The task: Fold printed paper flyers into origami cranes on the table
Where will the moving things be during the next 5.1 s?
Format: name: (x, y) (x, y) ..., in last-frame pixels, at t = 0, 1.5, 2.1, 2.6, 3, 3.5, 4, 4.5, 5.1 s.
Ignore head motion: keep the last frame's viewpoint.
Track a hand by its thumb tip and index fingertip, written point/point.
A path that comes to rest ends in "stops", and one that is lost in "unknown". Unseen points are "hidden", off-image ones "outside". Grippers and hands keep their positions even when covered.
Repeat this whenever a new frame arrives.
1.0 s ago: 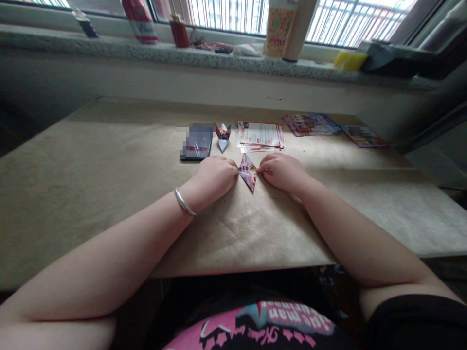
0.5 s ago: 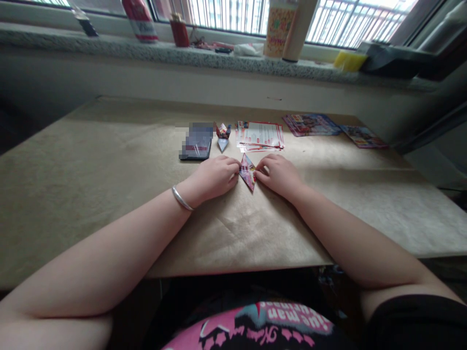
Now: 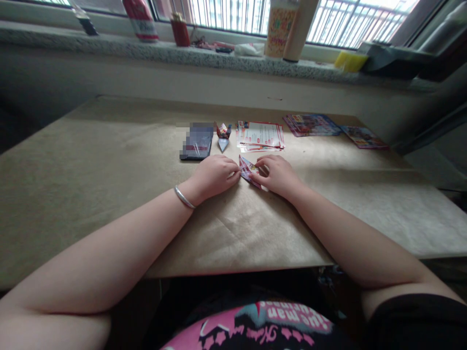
left hand: (240, 173)/(237, 178) (241, 162)/(242, 164) (241, 174)/(240, 174) (244, 176)/(238, 167) (243, 175)/(241, 166) (240, 171)/(240, 170) (239, 171)/(241, 172) (241, 173)/(243, 174) (235, 174)/(234, 178)
right hand: (250, 175)/(255, 169) (255, 169)/(255, 172) (252, 175)/(247, 180) (249, 176)/(249, 169) (250, 176)/(250, 166) (252, 171)/(250, 169) (250, 171)/(246, 172) (252, 173)/(245, 175) (255, 174)/(250, 178)

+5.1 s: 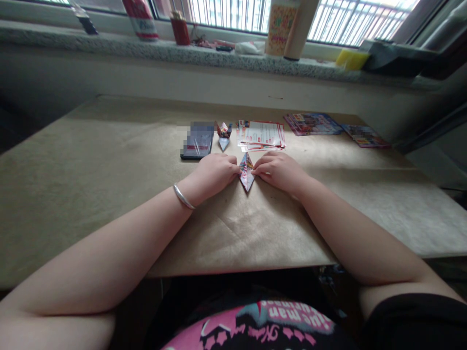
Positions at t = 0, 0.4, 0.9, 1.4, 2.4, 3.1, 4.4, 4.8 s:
left hand: (236, 173)/(235, 177) (236, 174)/(232, 179) (255, 190)/(241, 176) (241, 178)/(251, 171) (241, 175)/(243, 177) (245, 175)/(241, 178) stops

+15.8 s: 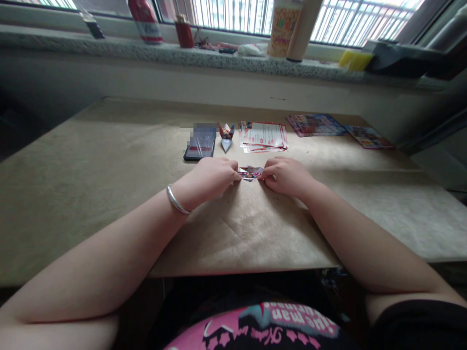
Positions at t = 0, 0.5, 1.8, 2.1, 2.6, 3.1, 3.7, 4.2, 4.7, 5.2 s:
left hand: (230, 179)/(237, 183) (238, 173)/(242, 172) (247, 178)/(247, 171) (248, 176)/(244, 173) (247, 181)/(248, 178) (248, 177)/(246, 178) (240, 177)/(236, 181) (245, 179)/(243, 181) (245, 178)/(244, 180) (248, 175)/(243, 177)
right hand: (266, 179)/(259, 182) (266, 178)/(260, 180) (254, 174)/(253, 165) (256, 174)/(257, 174) (257, 178)/(253, 179) (254, 178)/(254, 180) (255, 181)/(252, 180) (252, 182)/(252, 182) (254, 178)/(255, 180) (254, 176)/(258, 179)

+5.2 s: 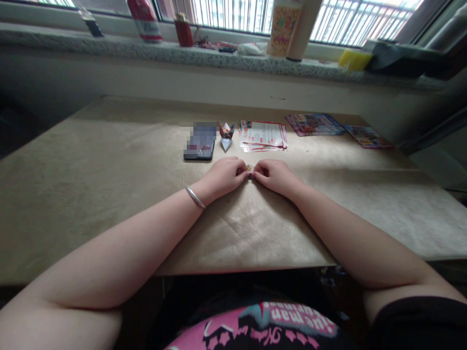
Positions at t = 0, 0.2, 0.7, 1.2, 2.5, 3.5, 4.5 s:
right hand: (254, 175)/(257, 178) (254, 176)/(254, 176) (254, 177)/(252, 179) (255, 176)/(252, 179) (259, 172)/(255, 175) (269, 175)/(261, 177) (261, 178)/(255, 177)

